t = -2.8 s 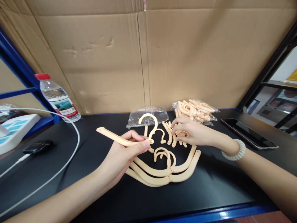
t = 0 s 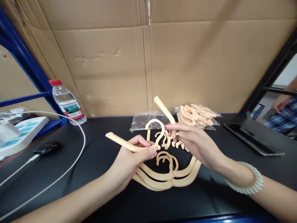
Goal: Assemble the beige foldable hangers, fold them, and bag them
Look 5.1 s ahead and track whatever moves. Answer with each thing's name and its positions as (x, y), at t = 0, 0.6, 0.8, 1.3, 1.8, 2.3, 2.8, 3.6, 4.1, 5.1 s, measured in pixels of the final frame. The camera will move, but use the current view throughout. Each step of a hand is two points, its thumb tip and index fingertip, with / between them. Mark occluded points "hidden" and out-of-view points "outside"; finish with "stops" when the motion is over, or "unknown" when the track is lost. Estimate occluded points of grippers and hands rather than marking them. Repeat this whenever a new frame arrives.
beige foldable hanger: (135, 149) (136, 149) (137, 150) (151, 151) (157, 153) (158, 150) (155, 151) (170, 172) (170, 167) (169, 169)
beige hanger arm: (167, 113) (183, 128) (179, 128) (184, 132) (185, 132) (180, 131) (179, 134) (190, 165) stops
left hand: (159, 149)/(148, 150) (159, 150)/(148, 152) (159, 153)/(150, 152) (156, 151)/(148, 151) (157, 154)/(150, 153) (158, 152)/(147, 155) (157, 150)/(147, 155) (143, 163)/(145, 161) (146, 164)/(152, 164) (142, 136)/(136, 145)
right hand: (174, 132)/(166, 127) (169, 140)/(168, 137) (167, 144)/(165, 141) (166, 148)/(163, 146) (164, 153)/(163, 149) (164, 148)/(163, 149) (165, 146)/(168, 144) (194, 159)/(190, 159) (193, 163)/(187, 161) (180, 126)/(184, 131)

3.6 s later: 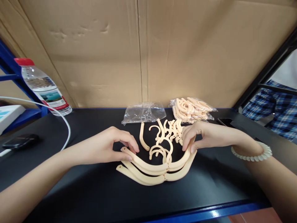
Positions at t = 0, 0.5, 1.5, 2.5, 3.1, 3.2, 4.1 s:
left hand: (134, 158)/(137, 156) (137, 160)/(143, 159) (134, 129)/(126, 139) (134, 134)/(125, 143) (139, 139)/(132, 143) (138, 139)/(133, 143) (134, 129)/(135, 133)
right hand: (188, 154)/(184, 153) (186, 158)/(180, 156) (176, 120)/(179, 125) (178, 117)/(180, 122) (179, 118)/(180, 122) (179, 117)/(180, 122) (162, 129)/(162, 134)

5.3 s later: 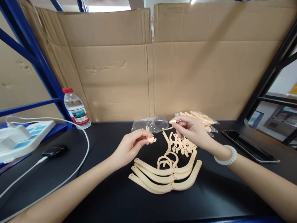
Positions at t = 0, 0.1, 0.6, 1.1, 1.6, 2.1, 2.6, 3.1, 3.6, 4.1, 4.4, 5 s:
beige hanger arm: (149, 136) (151, 138) (143, 140) (152, 139) (143, 144) (142, 146) (143, 149) (142, 145) (144, 144) (132, 148) stops
beige hanger hook: (172, 123) (173, 129) (167, 126) (177, 130) (176, 132) (174, 136) (175, 137) (178, 136) (171, 133) (163, 129) stops
left hand: (147, 139)/(153, 141) (150, 142)/(156, 142) (150, 144)/(147, 145) (153, 148)/(146, 124) (155, 149)/(150, 149) (155, 150)/(151, 151) (156, 153)/(154, 155) (157, 151)/(152, 149) (157, 148)/(152, 145) (158, 150)/(155, 146) (157, 147)/(155, 146) (157, 147)/(154, 145)
right hand: (171, 125)/(169, 126) (173, 128)/(171, 128) (171, 137)/(172, 134) (167, 144)/(168, 142) (167, 146)/(167, 146) (166, 148)/(167, 149) (165, 148)/(166, 149) (165, 149)/(167, 148) (165, 142)/(164, 143) (174, 130)/(172, 129) (173, 145)/(167, 147) (168, 144)/(166, 149)

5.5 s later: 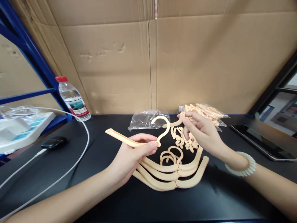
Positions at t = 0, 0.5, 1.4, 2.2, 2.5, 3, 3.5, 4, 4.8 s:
beige hanger arm: (133, 144) (133, 142) (136, 146) (137, 148) (138, 147) (139, 147) (138, 147) (136, 150) (136, 153)
beige hanger hook: (166, 121) (164, 121) (170, 124) (171, 129) (171, 127) (169, 127) (172, 130) (169, 131) (168, 130)
beige hanger arm: (177, 123) (173, 122) hidden hidden hidden hidden hidden hidden (171, 129)
left hand: (158, 143)/(156, 140) (158, 142)/(156, 139) (158, 150)/(157, 145) (163, 155)/(162, 152) (161, 154)/(158, 150) (160, 155)/(159, 152) (161, 159)/(160, 156) (164, 158)/(163, 157) (165, 156)/(163, 155)
right hand: (183, 120)/(178, 118) (180, 125)/(175, 125) (170, 146)/(167, 146) (171, 145)/(169, 147) (173, 145)/(170, 145) (171, 150)/(168, 149) (169, 152)/(166, 153) (169, 149)/(169, 151) (166, 150)/(169, 151)

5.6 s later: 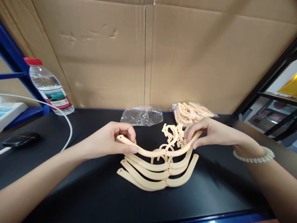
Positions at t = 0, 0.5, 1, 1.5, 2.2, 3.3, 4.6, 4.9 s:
beige foldable hanger: (165, 167) (165, 167) (163, 165) (162, 172) (160, 177) (159, 176) (158, 165) (158, 165)
beige hanger arm: (140, 150) (142, 156) (151, 158) (148, 167) (146, 174) (147, 173) (140, 157) (140, 157)
beige hanger hook: (167, 146) (166, 142) (166, 142) (163, 148) (160, 152) (159, 152) (157, 148) (157, 148)
beige hanger arm: (186, 148) (183, 154) (177, 160) (177, 168) (175, 174) (173, 173) (175, 159) (175, 159)
beige foldable hanger: (165, 175) (165, 175) (164, 174) (162, 177) (160, 182) (159, 179) (158, 169) (158, 169)
beige foldable hanger: (163, 184) (163, 184) (163, 183) (161, 185) (161, 186) (160, 181) (159, 173) (159, 173)
empty clear plastic bag: (142, 116) (142, 116) (142, 116) (142, 116) (142, 116) (142, 116) (142, 116) (136, 114)
left hand: (138, 151)/(132, 146) (137, 158)/(137, 154) (151, 199)/(159, 154) (146, 192)/(161, 162) (150, 192)/(146, 183) (146, 179)/(149, 177) (140, 132)/(142, 128) (127, 123)/(132, 119)
right hand: (192, 148)/(189, 144) (186, 157)/(182, 156) (188, 189)/(178, 167) (187, 189)/(190, 178) (182, 194)/(187, 178) (180, 188)/(184, 179) (173, 148)/(170, 145) (184, 124)/(181, 134)

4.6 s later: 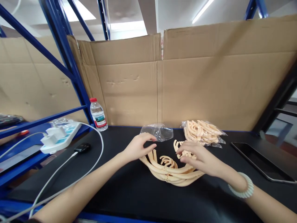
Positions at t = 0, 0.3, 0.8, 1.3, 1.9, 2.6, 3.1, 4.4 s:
beige hanger arm: (155, 165) (155, 165) (155, 165) (155, 165) (158, 166) (160, 167) (159, 165) (142, 130)
beige hanger hook: (168, 159) (168, 159) (168, 159) (168, 159) (168, 159) (173, 160) (170, 158) (168, 137)
beige hanger arm: (183, 170) (183, 170) (183, 170) (183, 170) (183, 170) (184, 168) (183, 167) (173, 147)
empty clear plastic bag: (157, 133) (152, 131) (122, 128) (119, 130) (121, 129) stops
small beige clip: hidden hidden hidden hidden hidden hidden (181, 146) (192, 133)
left hand: (155, 145)/(156, 142) (145, 138)/(149, 135) (123, 134)/(122, 130) (125, 137)/(126, 129) (168, 166)/(171, 163) (172, 170)/(174, 170) (170, 168)/(172, 167) (151, 146)/(159, 144)
right hand: (179, 159)/(178, 158) (187, 141)/(187, 149) (191, 136)/(191, 144) (197, 131)/(197, 137) (193, 138)/(193, 140) (175, 147)/(183, 148) (179, 146)/(183, 149) (189, 137)/(191, 143)

